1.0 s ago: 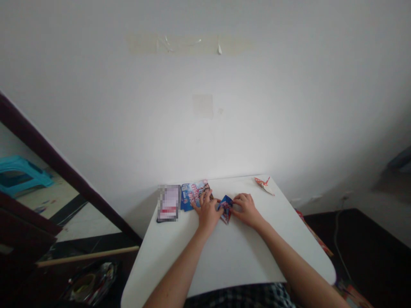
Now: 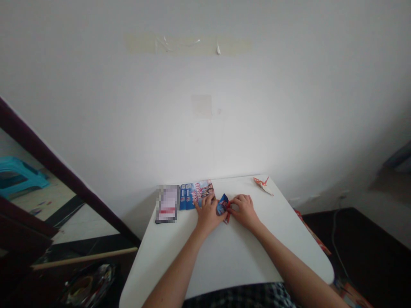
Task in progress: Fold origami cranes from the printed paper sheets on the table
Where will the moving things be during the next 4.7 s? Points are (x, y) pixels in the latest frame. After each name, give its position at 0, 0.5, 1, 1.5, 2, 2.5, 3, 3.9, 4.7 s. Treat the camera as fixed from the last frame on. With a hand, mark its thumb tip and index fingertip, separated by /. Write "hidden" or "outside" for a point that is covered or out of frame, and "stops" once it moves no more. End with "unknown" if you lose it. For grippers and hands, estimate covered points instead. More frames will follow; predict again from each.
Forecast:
left hand: (225, 213)/(221, 203) (225, 215)/(221, 203) (226, 216)/(221, 204) (226, 216)/(221, 204) (227, 216)/(223, 204) (226, 216)/(222, 204) (226, 213)/(222, 206) (221, 204)/(220, 204) (218, 200)/(220, 200)

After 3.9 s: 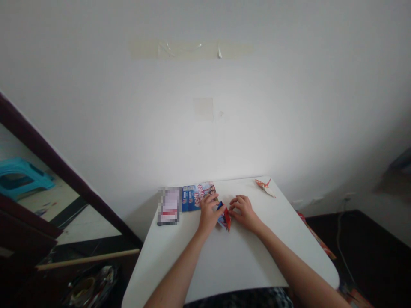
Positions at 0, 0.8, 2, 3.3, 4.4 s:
left hand: (223, 206)/(222, 206) (220, 202)/(221, 202) (224, 206)/(224, 205) (218, 199)/(218, 200) (225, 206)/(224, 205)

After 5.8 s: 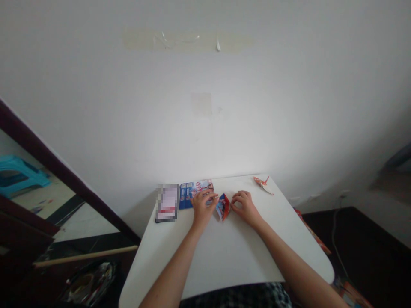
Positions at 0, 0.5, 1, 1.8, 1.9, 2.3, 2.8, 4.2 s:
left hand: (216, 198)/(217, 196) (215, 201)/(217, 199) (217, 204)/(219, 201) (220, 210)/(219, 207) (220, 210)/(219, 207) (217, 209)/(219, 206) (215, 208)/(219, 205) (218, 207)/(220, 207)

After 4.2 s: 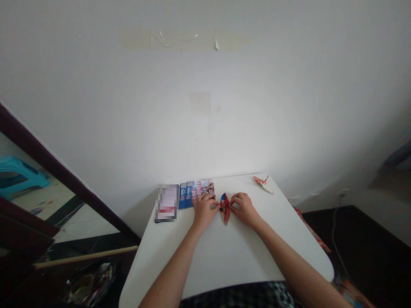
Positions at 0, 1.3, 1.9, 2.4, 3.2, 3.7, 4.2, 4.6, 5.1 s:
red and blue folded origami paper: (225, 208) (227, 206) (227, 207) (226, 207) (227, 211) (226, 214) (225, 214) (225, 218) (229, 218)
right hand: (231, 207)/(230, 206) (224, 210)/(228, 203) (227, 219)/(228, 203) (230, 223)/(228, 203) (231, 205)/(229, 205) (229, 206)/(228, 206) (229, 208)/(227, 208) (229, 205)/(228, 203) (230, 203)/(230, 203)

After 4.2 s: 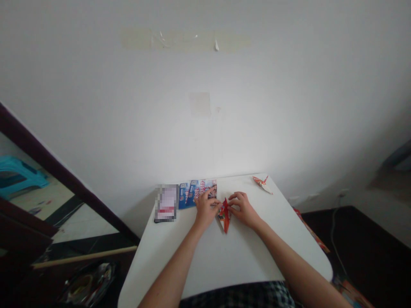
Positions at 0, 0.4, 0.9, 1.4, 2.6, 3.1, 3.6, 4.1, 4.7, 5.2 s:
red and blue folded origami paper: (225, 215) (224, 218) (228, 219) (227, 217) (225, 217) (224, 220) (224, 221) (227, 206) (228, 212) (229, 212)
left hand: (219, 204)/(221, 205) (221, 206)/(221, 207) (223, 208)/(223, 209) (221, 206)/(222, 206) (219, 203)/(221, 204) (220, 203)/(221, 204) (220, 203)/(221, 204) (221, 206)/(221, 198) (222, 211)/(222, 210) (222, 214)/(224, 210)

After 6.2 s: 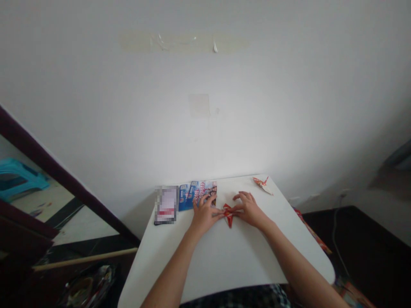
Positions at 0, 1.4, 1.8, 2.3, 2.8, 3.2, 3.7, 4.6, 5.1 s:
left hand: (223, 216)/(224, 213) (222, 210)/(223, 208) stops
right hand: (233, 214)/(229, 211) (230, 206)/(230, 204) (229, 206)/(230, 204) (229, 207)/(229, 204) stops

